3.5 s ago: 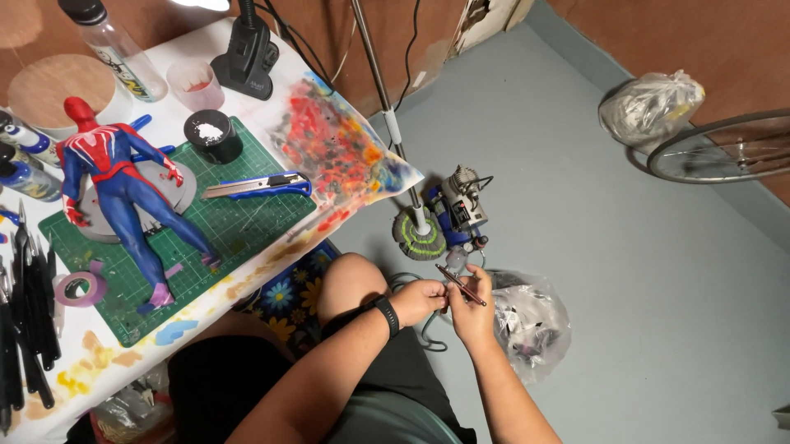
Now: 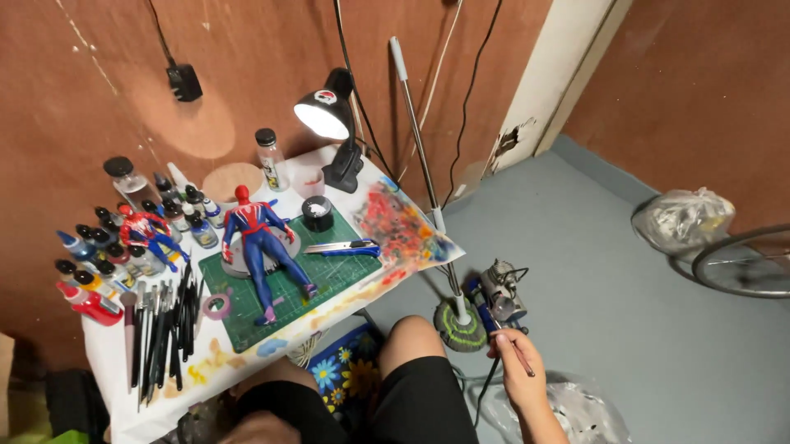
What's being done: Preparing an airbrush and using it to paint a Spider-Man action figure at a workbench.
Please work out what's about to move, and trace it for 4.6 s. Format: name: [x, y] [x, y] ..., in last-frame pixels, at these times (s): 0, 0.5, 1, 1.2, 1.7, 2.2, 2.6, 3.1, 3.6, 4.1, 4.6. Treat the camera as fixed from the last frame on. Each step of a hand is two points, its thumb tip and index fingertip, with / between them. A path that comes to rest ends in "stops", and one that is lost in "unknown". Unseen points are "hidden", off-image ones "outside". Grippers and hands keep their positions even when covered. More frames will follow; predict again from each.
airbrush with reddish handle: [513, 349] [515, 350] [520, 372] [519, 365] [502, 344] [501, 361] [508, 346] [498, 332] [498, 357] [509, 382] [506, 372]
small white paint bottle: hidden hidden hidden [363, 424] [355, 417] outside [368, 410] [367, 390] [374, 413] outside [426, 366]
black paint bottle cap: hidden hidden hidden [340, 429] [331, 424] outside [346, 415] [346, 391] [353, 406] [369, 432] [444, 362]
right hand: [502, 341]/[492, 341] [505, 339]/[496, 342] [507, 352]/[497, 354] [505, 355]/[496, 356] [498, 352]/[492, 359] [494, 349]/[486, 351] [497, 354]/[489, 358] [498, 346]/[492, 358] [497, 355]/[484, 354] [497, 356]/[487, 363] [488, 361]/[481, 358]

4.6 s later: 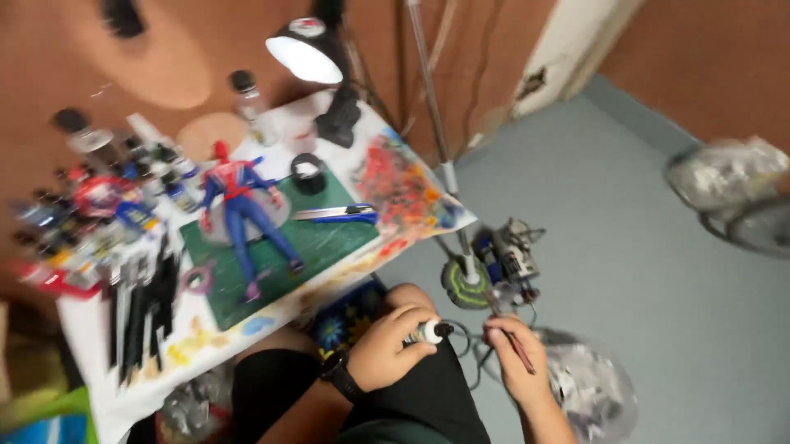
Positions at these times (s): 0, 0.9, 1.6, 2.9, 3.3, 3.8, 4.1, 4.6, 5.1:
airbrush with reddish handle: [512, 340] [522, 337] [528, 330] [524, 354] stops
small white paint bottle: [425, 333] [477, 327] [483, 320] [520, 294] [527, 295] hidden hidden hidden hidden
black paint bottle cap: [444, 329] [502, 327] [507, 319] [506, 340] [504, 339] [505, 339] stops
left hand: [432, 344]/[436, 317] [482, 341]/[485, 320] [490, 330]/[490, 308] [509, 295]/[520, 283] [513, 286]/[520, 287] [514, 287]/[523, 290] [526, 289]/[526, 291] [531, 289]/[524, 296] [533, 290]/[521, 300]
right hand: [493, 328]/[485, 325] [499, 331]/[497, 326] [503, 326]/[507, 317] [501, 343]/[502, 329] [500, 344]/[502, 331] [505, 347]/[504, 330] stops

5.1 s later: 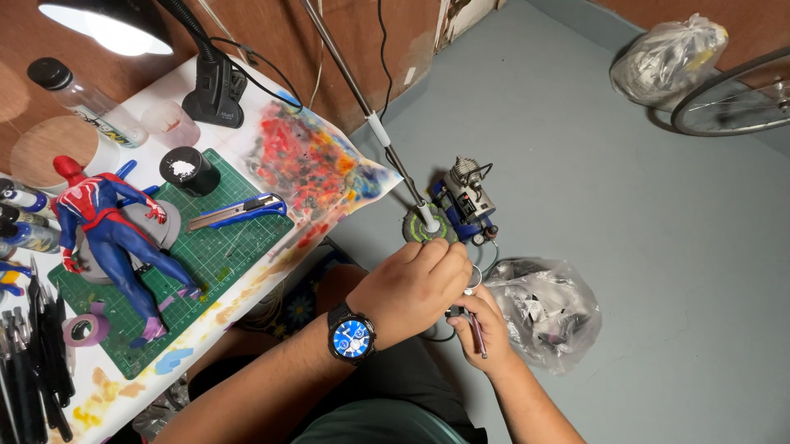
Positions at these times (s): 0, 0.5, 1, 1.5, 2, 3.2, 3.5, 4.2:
airbrush with reddish handle: [474, 321] [475, 321] [476, 320] [485, 303] [491, 296] [443, 302] [439, 307] [427, 300]
small white paint bottle: hidden hidden hidden [431, 268] [434, 296] [382, 325] [379, 327] [376, 324]
black paint bottle cap: [454, 311] [455, 312] [456, 312] [464, 303] [462, 296] [362, 359] [356, 368] [357, 350]
left hand: [456, 265]/[447, 276] [456, 264]/[447, 279] [445, 268]/[458, 260] [433, 279]/[440, 256] [441, 303]/[446, 285] [388, 336]/[394, 302] [385, 339]/[387, 302] [380, 332]/[375, 305]
right hand: [453, 319]/[451, 298] [454, 320]/[451, 299] [456, 320]/[453, 301] [465, 310]/[463, 292] [463, 299]/[461, 285] [418, 302]/[418, 294] [414, 311]/[410, 297] [409, 302]/[402, 289]

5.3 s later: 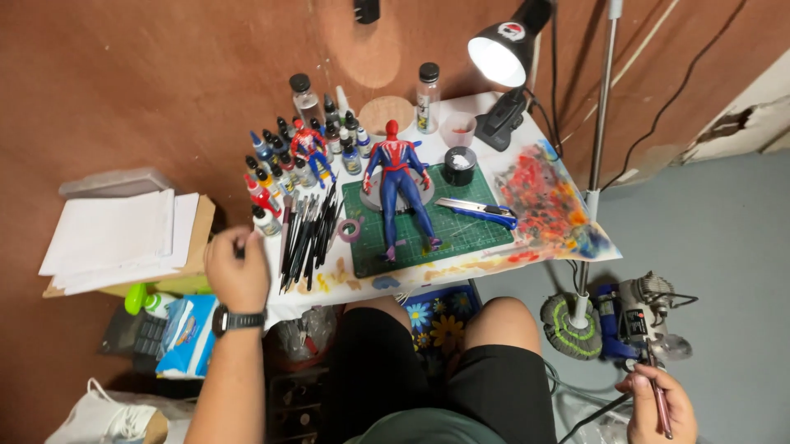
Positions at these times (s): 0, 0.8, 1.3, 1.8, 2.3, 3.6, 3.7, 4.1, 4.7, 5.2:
airbrush with reddish handle: [655, 391] [664, 399] [666, 400] [666, 394] [690, 398] [662, 390] [654, 389] [633, 388] [768, 437] [751, 441]
large Spider-Man figure: [396, 176] [395, 172] [395, 171] [427, 165] [629, 269] [626, 312] [607, 311] [582, 304] [580, 248] [608, 255]
left hand: [263, 233]/[250, 228] [403, 199]/[381, 208] [399, 195]/[379, 200] [421, 203]/[397, 201] [598, 294]/[593, 266] [608, 307]/[618, 295] [599, 312]/[610, 302] [608, 322]/[618, 304] [596, 253]/[584, 228] [617, 256]/[616, 258]
right hand: [639, 376]/[636, 368] [646, 382]/[645, 375] [645, 381]/[644, 375] [646, 377]/[646, 369] [665, 388]/[675, 369] [641, 379]/[628, 364] [632, 380]/[618, 365] [611, 380]/[597, 366] [750, 424]/[759, 409] [738, 427]/[756, 416]

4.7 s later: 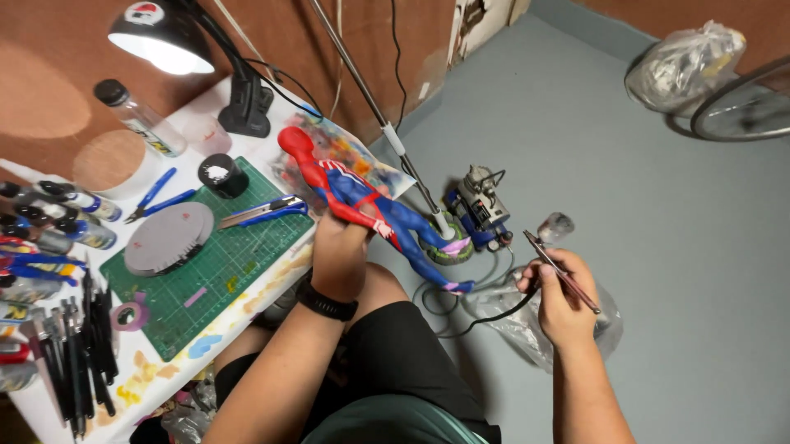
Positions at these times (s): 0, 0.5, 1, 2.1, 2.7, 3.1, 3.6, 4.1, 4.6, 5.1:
airbrush with reddish handle: [558, 270] [548, 282] [529, 266] [404, 175] [391, 172] [385, 174] [382, 173] [388, 166] [393, 162] [394, 164]
large Spider-Man figure: [364, 203] [384, 199] [360, 199] [240, 168] [230, 163] [232, 164] [229, 163] [224, 163] stops
left hand: [373, 203]/[360, 182] [391, 195]/[392, 198] [379, 195]/[379, 207] [253, 174]/[238, 163] [240, 169]/[218, 150] [246, 168]/[219, 151] [248, 166]/[220, 149] [247, 168]/[216, 148] [248, 167]/[219, 148] [252, 170]/[224, 150]
right hand: [545, 267]/[545, 253] [538, 277]/[544, 260] [517, 259]/[524, 244] [393, 173]/[396, 157] [381, 172]/[381, 157] [376, 173]/[376, 159] [373, 173]/[371, 159] [379, 167]/[378, 153] [385, 163]/[382, 151] [387, 164]/[383, 152]

